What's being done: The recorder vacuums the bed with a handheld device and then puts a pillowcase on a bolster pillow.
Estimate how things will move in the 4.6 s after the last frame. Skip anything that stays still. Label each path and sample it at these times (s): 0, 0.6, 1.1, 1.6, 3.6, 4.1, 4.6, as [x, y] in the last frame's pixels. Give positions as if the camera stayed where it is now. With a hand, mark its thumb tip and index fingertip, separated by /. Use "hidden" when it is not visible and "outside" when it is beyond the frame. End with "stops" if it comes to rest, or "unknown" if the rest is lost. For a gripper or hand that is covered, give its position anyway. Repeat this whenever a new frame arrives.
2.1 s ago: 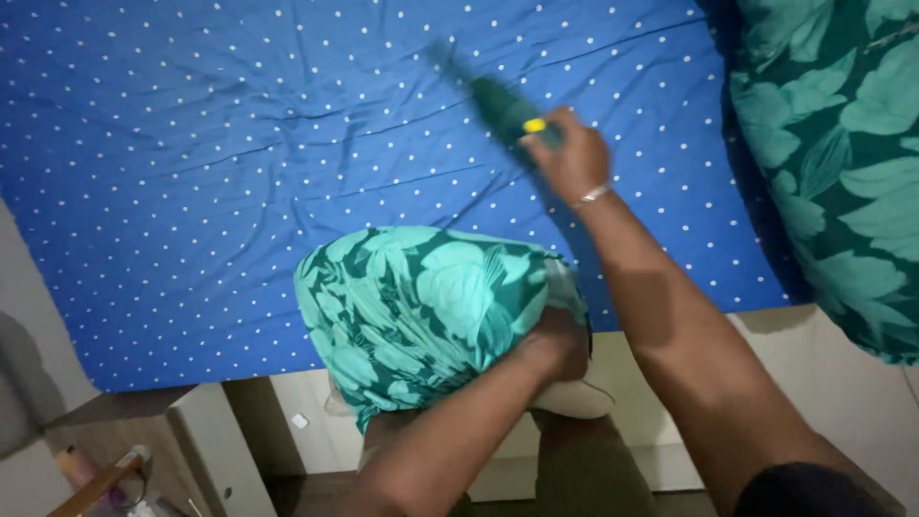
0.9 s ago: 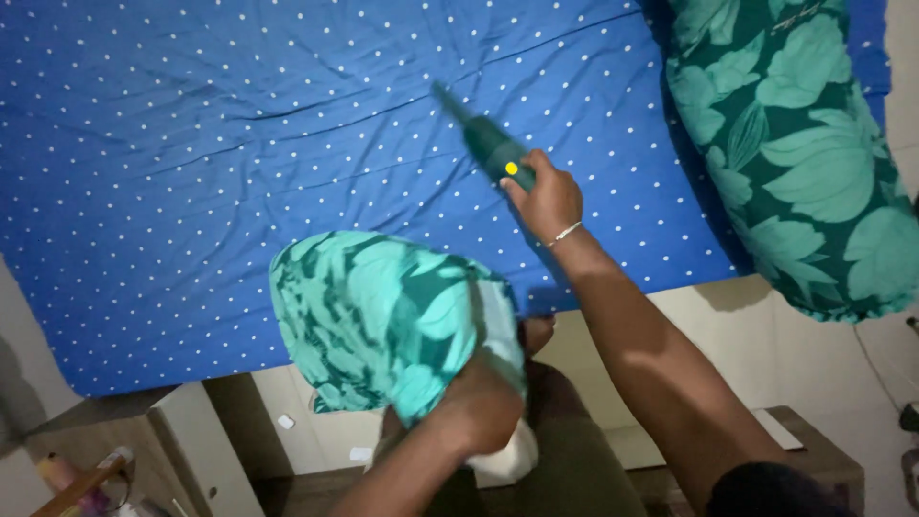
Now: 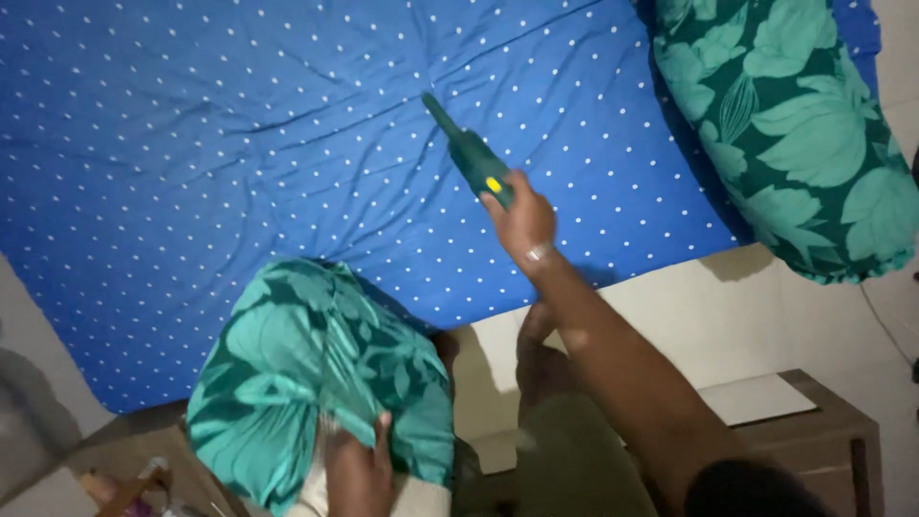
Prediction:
green handheld vacuum: [474, 158] [577, 298] [522, 315] [649, 340] hidden [468, 186] [405, 374]
flat pillow in green floral pillowcase: [319, 385] [306, 391] [298, 395] [315, 394] [362, 293] [345, 366] outside
right hand: [487, 199]/[509, 182] [591, 340]/[611, 338] [543, 364]/[561, 353] [657, 391]/[677, 389] unknown

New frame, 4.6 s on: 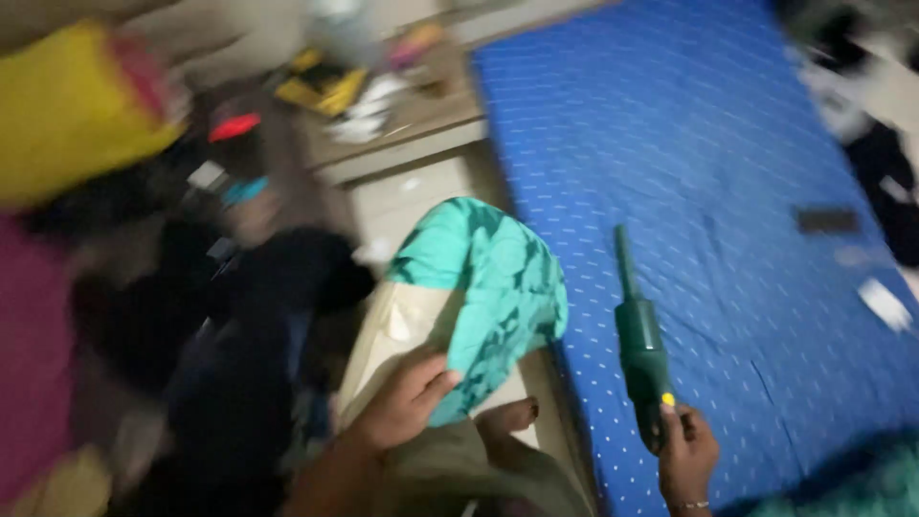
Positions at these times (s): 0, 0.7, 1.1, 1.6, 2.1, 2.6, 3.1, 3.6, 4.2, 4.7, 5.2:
green handheld vacuum: [640, 345] [279, 288] [167, 477] outside outside outside outside outside outside outside hidden
flat pillow in green floral pillowcase: [462, 309] [271, 460] [281, 478] outside outside outside outside outside outside outside outside
left hand: [457, 368]/[461, 365] [329, 490]/[337, 497] outside outside outside outside outside outside outside outside outside
right hand: [666, 408]/[661, 415] [314, 319]/[305, 304] [152, 490]/[153, 474] outside outside outside outside outside outside outside outside

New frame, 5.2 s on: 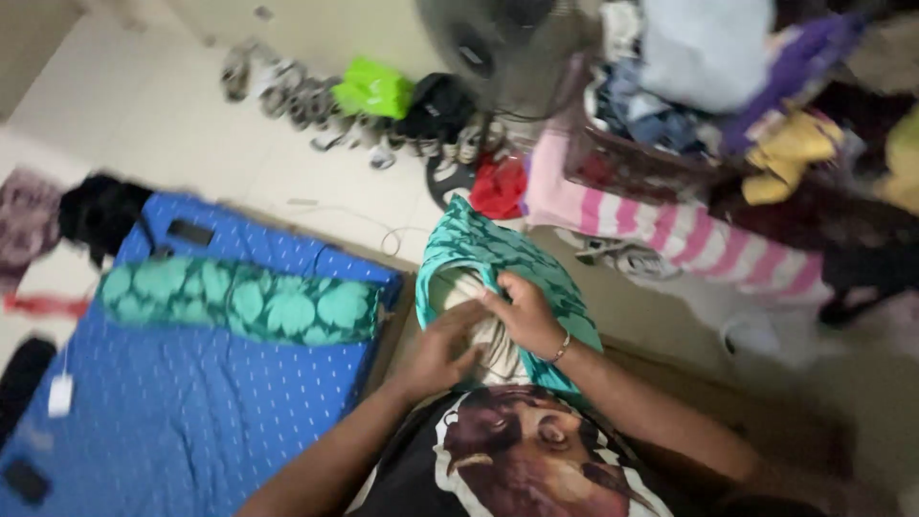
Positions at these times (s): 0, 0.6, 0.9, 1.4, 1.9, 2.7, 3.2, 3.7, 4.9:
flat pillow in green floral pillowcase: [495, 287] [387, 304] [299, 349] [269, 324] [300, 284] [327, 295] [336, 303] [340, 298] [319, 388]
left hand: [477, 340]/[470, 301] [386, 340]/[379, 320] [270, 383]/[275, 364] [231, 353]/[239, 340] [331, 337]/[323, 339] [366, 346]/[358, 359] [367, 390]/[366, 399] [383, 374]/[379, 385] [395, 496]/[389, 485]
right hand: [477, 296]/[495, 302] [427, 343]/[410, 335] [352, 323]/[339, 321] [322, 344]/[301, 331] [351, 277]/[347, 271] [344, 255]/[344, 248] [345, 260]/[342, 251] [352, 250]/[351, 242] [287, 368]/[263, 350]

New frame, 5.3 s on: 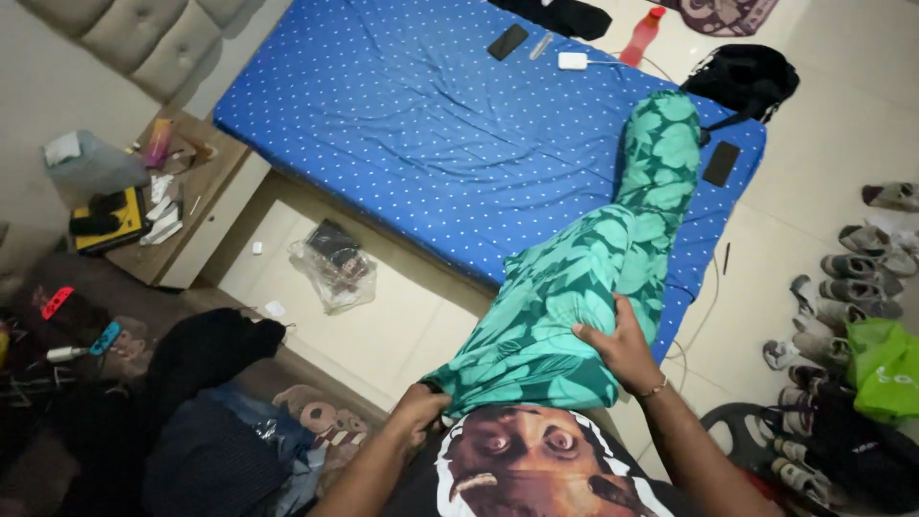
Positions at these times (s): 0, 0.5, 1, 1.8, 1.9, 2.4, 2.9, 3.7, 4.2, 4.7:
flat pillow in green floral pillowcase: [549, 319] [486, 312] [469, 288] [391, 150] [372, 122] outside [381, 157] [553, 160] [559, 174] [559, 174]
left hand: [449, 397]/[448, 401] [403, 385]/[407, 362] [383, 329]/[383, 302] [288, 131]/[293, 106] [264, 96]/[268, 70] [224, 8]/[230, 12] [355, 137]/[370, 129] [477, 176]/[488, 176] [562, 140]/[571, 111] [575, 169]/[559, 128]
right hand: [577, 328]/[596, 295] [530, 305]/[540, 282] [504, 239]/[505, 249] [420, 90]/[420, 92] [396, 59]/[396, 55] [363, 21]/[369, 11] [433, 156]/[420, 183] [590, 209]/[609, 221] [601, 208]/[643, 213] [585, 213]/[630, 228]

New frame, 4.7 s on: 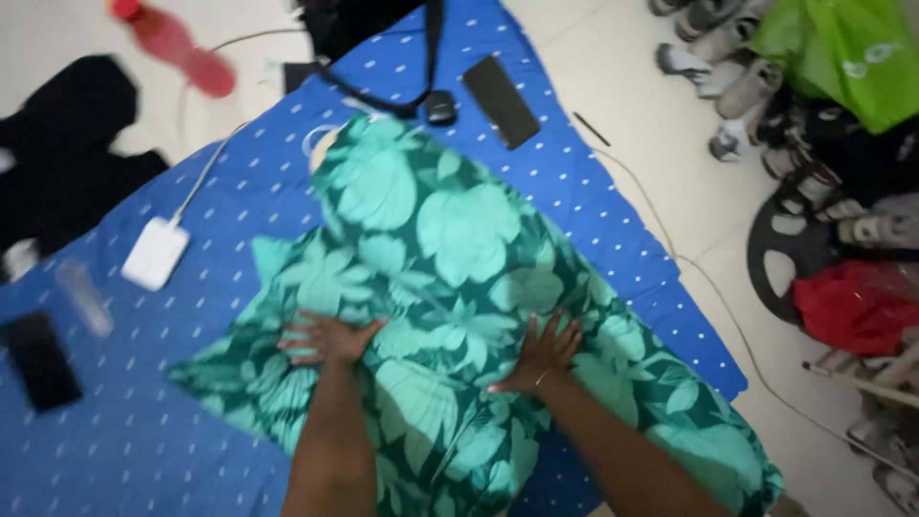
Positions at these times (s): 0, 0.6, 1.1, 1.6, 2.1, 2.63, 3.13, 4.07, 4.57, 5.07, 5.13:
left hand: [387, 316]/[300, 307] [375, 317]/[308, 326] [385, 313]/[315, 321] [393, 311]/[320, 318] [383, 318]/[313, 323] [381, 317]/[311, 325] [390, 315]/[318, 321] [393, 319]/[326, 319] [363, 319]/[311, 290] outside outside

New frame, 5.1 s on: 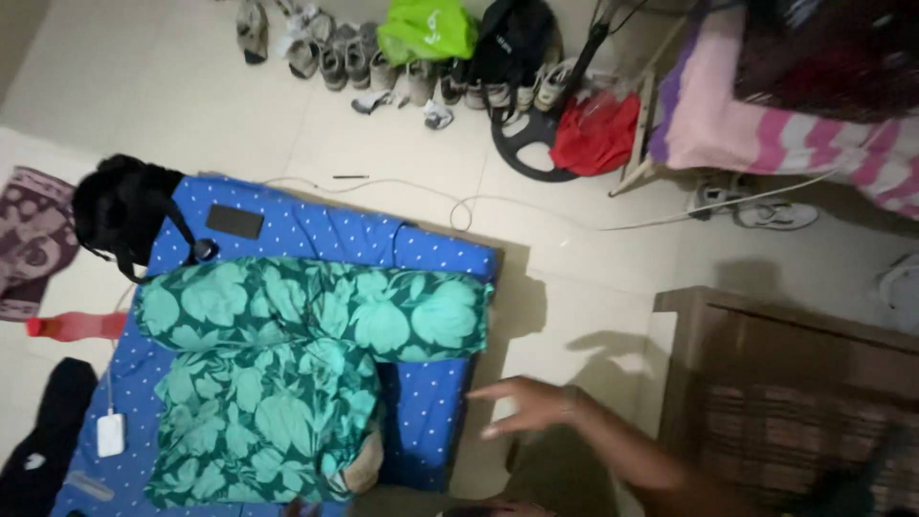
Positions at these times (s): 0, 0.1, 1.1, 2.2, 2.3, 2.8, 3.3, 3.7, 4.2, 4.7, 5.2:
left hand: [331, 499]/[315, 477] [365, 468]/[350, 443] [500, 135]/[496, 145] outside outside outside outside outside outside outside outside
right hand: [487, 438]/[469, 395] [553, 417]/[538, 377] [639, 107]/[623, 97] outside outside outside outside outside outside outside outside

